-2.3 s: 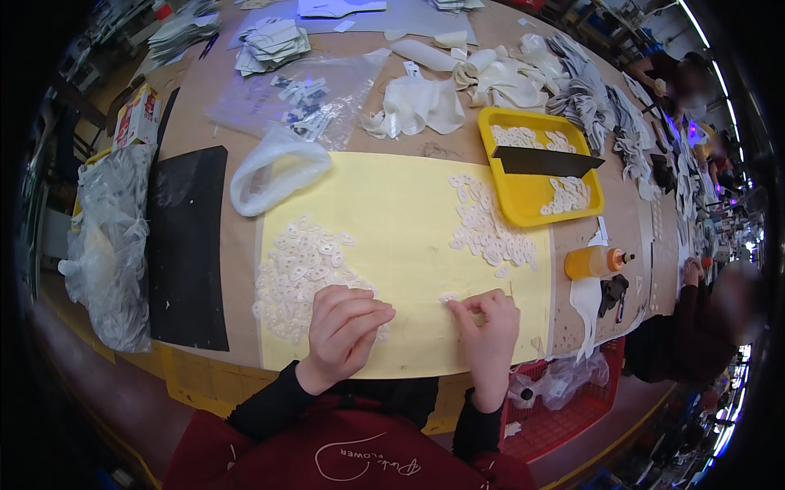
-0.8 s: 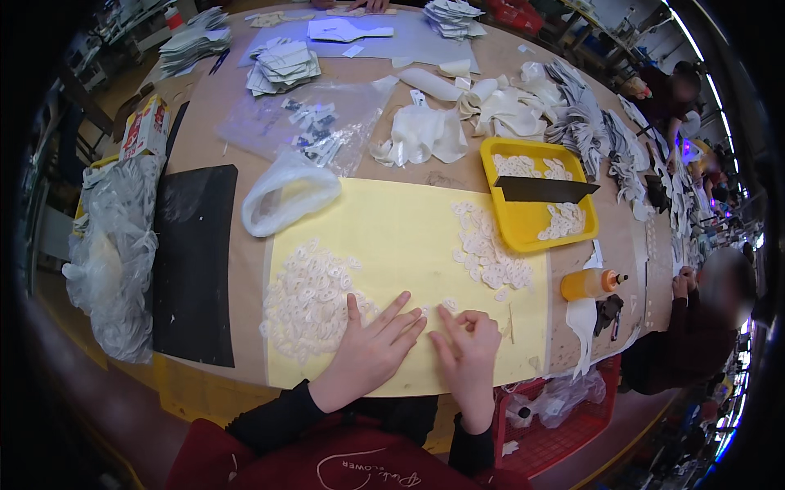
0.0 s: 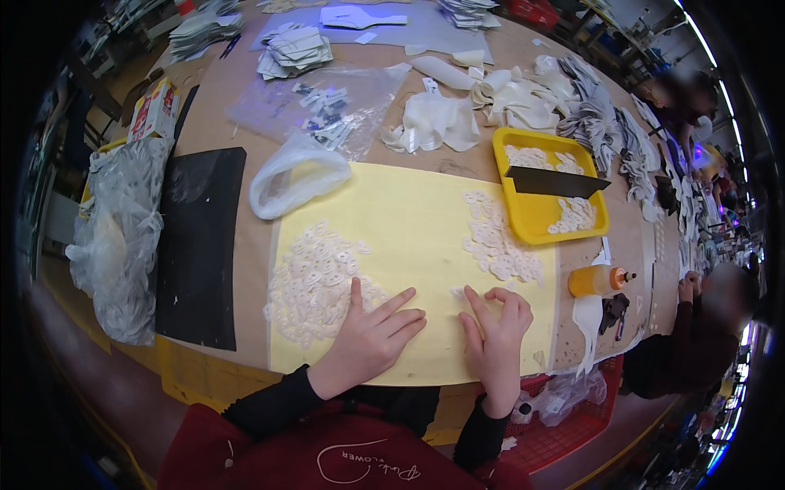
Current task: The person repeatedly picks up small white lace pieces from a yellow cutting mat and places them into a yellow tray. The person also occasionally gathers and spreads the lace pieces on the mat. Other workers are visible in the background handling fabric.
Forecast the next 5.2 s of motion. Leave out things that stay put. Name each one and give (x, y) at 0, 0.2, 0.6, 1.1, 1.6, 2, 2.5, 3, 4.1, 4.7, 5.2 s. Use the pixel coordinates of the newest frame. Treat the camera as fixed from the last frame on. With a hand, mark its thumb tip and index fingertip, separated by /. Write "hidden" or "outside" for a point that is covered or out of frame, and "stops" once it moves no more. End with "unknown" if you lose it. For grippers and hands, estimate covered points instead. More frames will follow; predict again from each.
small white lace piece: (459, 293) (460, 280) (463, 253) hidden hidden hidden hidden hidden hidden hidden hidden
left hand: (402, 332)/(420, 325) (406, 332)/(426, 319) (407, 332)/(428, 319) (405, 333)/(428, 323) (404, 334)/(425, 325) (405, 331)/(423, 324) (402, 328)/(420, 323) (401, 329)/(419, 321) (373, 331)/(381, 329) (385, 336)/(401, 335) (383, 337)/(401, 335)
right hand: (455, 325)/(464, 296) (435, 334)/(445, 299) (447, 295)/(461, 261) (454, 310)/(464, 294) (468, 297)/(480, 281) (470, 297)/(474, 288) (475, 322)/(484, 297) (479, 314)/(486, 301) (458, 299)/(474, 270) (469, 299)/(473, 288) (497, 291)/(511, 281)

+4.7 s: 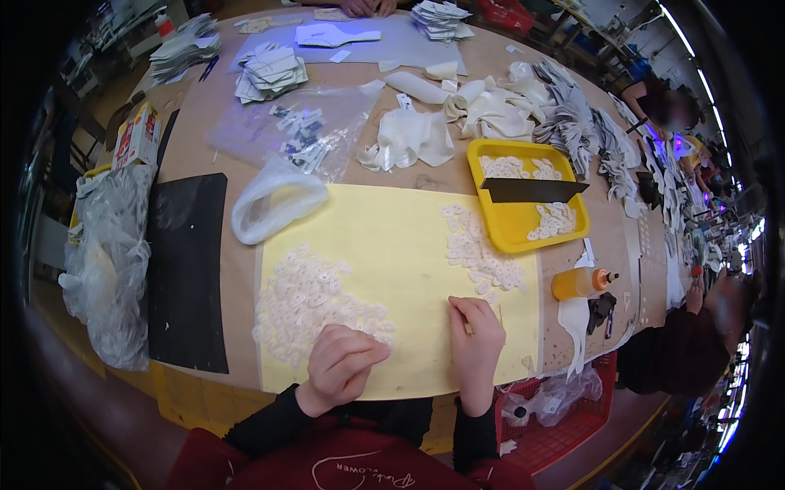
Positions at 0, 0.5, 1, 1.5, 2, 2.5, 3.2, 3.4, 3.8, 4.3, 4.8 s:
small white lace piece: hidden (489, 293) (471, 316) (466, 309) (461, 313) (456, 309) hidden hidden hidden hidden hidden
left hand: (371, 353)/(386, 351) (369, 353)/(385, 351) (372, 356)/(389, 356) (371, 357)/(388, 359) (369, 355)/(383, 357) (368, 354)/(377, 356) (353, 341)/(361, 341) (336, 342)/(344, 342) (330, 323)/(338, 320) (352, 336)/(363, 338) (368, 353)/(380, 356)
right hand: (452, 310)/(455, 299) (480, 301)/(493, 289) (485, 312)/(489, 302) (467, 316)/(470, 305) (466, 322)/(474, 308) (462, 315)/(469, 313) (534, 314)/(535, 285) outside outside (638, 467)/(584, 451) (481, 304)/(488, 294)

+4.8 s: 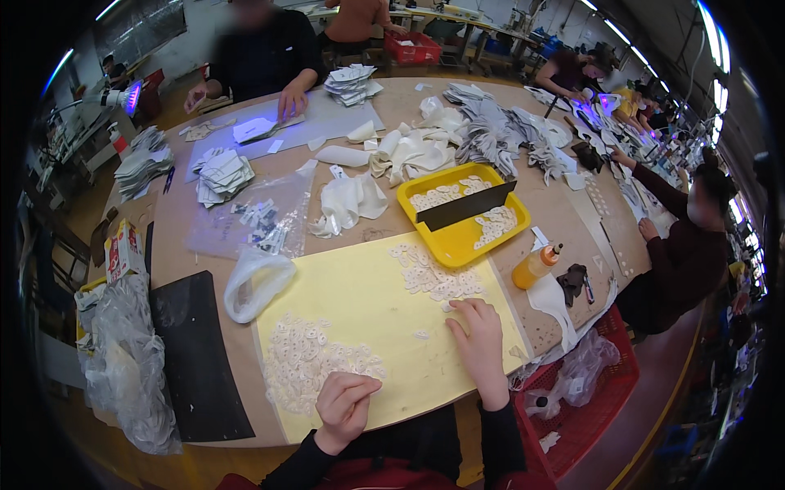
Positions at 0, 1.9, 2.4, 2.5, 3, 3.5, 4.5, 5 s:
small white lace piece: (421, 334) (399, 355) (398, 341) (398, 341) hidden hidden hidden hidden
small white lace piece: hidden hidden hidden hidden hidden hidden (463, 303) (445, 322)
left hand: (368, 387)/(376, 385) (412, 435)/(434, 422) (408, 430)/(433, 419) stops
right hand: (453, 318)/(457, 307) (421, 361)/(419, 341) (433, 332)/(435, 312) (451, 318)/(451, 302) (412, 341)/(416, 338) (435, 332)/(437, 316) (453, 320)/(460, 306) (449, 323)/(453, 319)

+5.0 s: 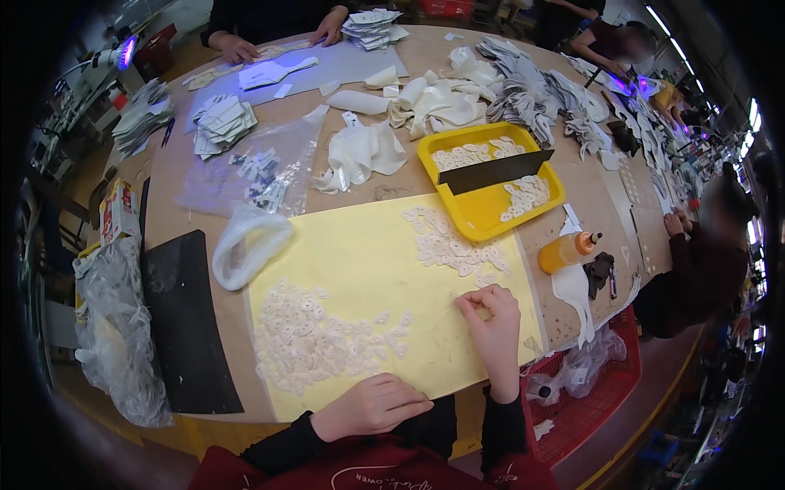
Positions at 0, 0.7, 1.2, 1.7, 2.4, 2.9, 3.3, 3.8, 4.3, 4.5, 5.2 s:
small white lace piece: hidden hidden (457, 272) (444, 302) (458, 300) (427, 299) hidden hidden hidden hidden hidden
small white lace piece: hidden hidden hidden hidden hidden hidden hidden hidden hidden (497, 277) (480, 287)
left hand: (405, 411)/(430, 403) (407, 412)/(429, 403) (406, 412)/(430, 404) (405, 415)/(430, 406) (399, 412)/(426, 403) (394, 402)/(416, 398) (392, 401)/(415, 397) (394, 402)/(416, 397) (399, 406)/(422, 398) stops
right hand: (462, 301)/(467, 297) (446, 316)/(453, 303) (460, 280)/(465, 268) (461, 311)/(466, 300) (456, 304)/(464, 304) (429, 305)/(436, 298) (386, 320)/(393, 311) (369, 332)/(368, 317) (476, 307)/(480, 297) (495, 295)/(501, 281) (480, 291)/(481, 279)

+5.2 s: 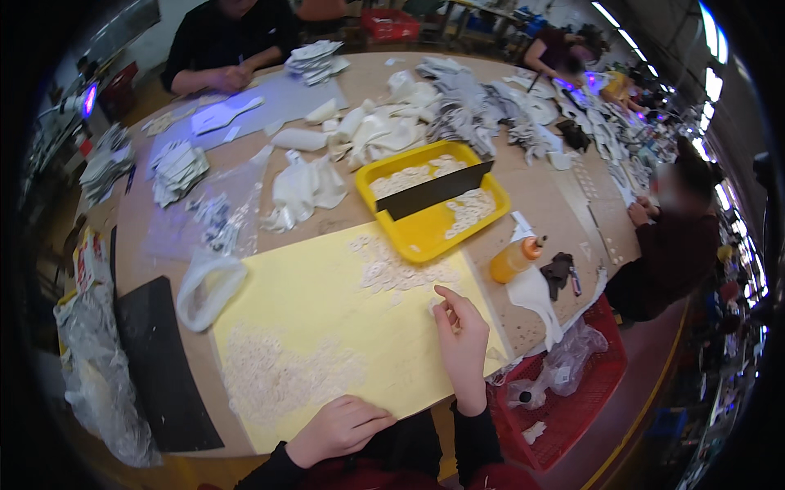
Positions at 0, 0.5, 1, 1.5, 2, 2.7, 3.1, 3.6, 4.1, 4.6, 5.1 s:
small white lace piece: (434, 306) (408, 328) hidden hidden hidden hidden hidden hidden hidden hidden hidden
small white lace piece: hidden hidden (397, 300) (397, 292) (411, 317) (377, 330) hidden hidden hidden hidden hidden
small white lace piece: hidden hidden hidden hidden hidden hidden (460, 288) (448, 296) (375, 332) stops
small white lace piece: hidden hidden hidden hidden hidden hidden hidden hidden hidden (414, 305) (412, 325)
right hand: (435, 310)/(434, 298) (410, 335)/(414, 327) (400, 304)/(408, 300) (400, 300)/(407, 293) (424, 318)/(429, 312) (387, 332)/(394, 328) (459, 296)/(467, 289) (454, 299)/(461, 295) (397, 317)/(404, 314) (416, 314)/(420, 306) (417, 331)/(424, 326)

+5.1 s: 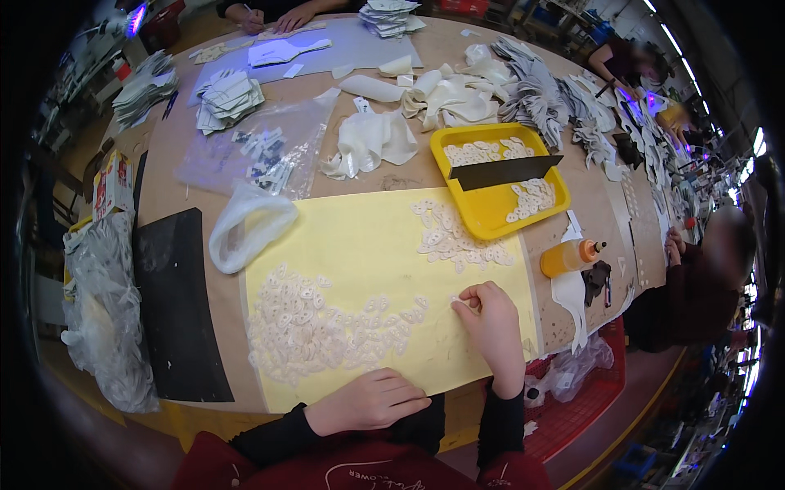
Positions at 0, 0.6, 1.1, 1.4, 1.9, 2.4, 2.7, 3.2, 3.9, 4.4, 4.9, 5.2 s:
small white lace piece: (454, 300) (460, 299) (463, 297) (466, 299) (501, 171) hidden hidden hidden hidden hidden hidden hidden
small white lace piece: hidden hidden hidden hidden hidden hidden hidden (461, 250) (459, 286) (427, 280) hidden hidden
small white lace piece: hidden hidden hidden hidden hidden hidden hidden hidden hidden hidden (457, 257) (455, 301)
right hand: (457, 307)/(465, 303) (467, 305)/(468, 293) (467, 308)/(470, 293) (466, 307)/(470, 293) (498, 188)/(500, 170) (468, 273)/(468, 256) (462, 289)/(461, 275) (456, 267)/(461, 258) (482, 294)/(488, 290) (432, 289)/(437, 281) (460, 271)/(463, 264) (473, 303)/(474, 295)

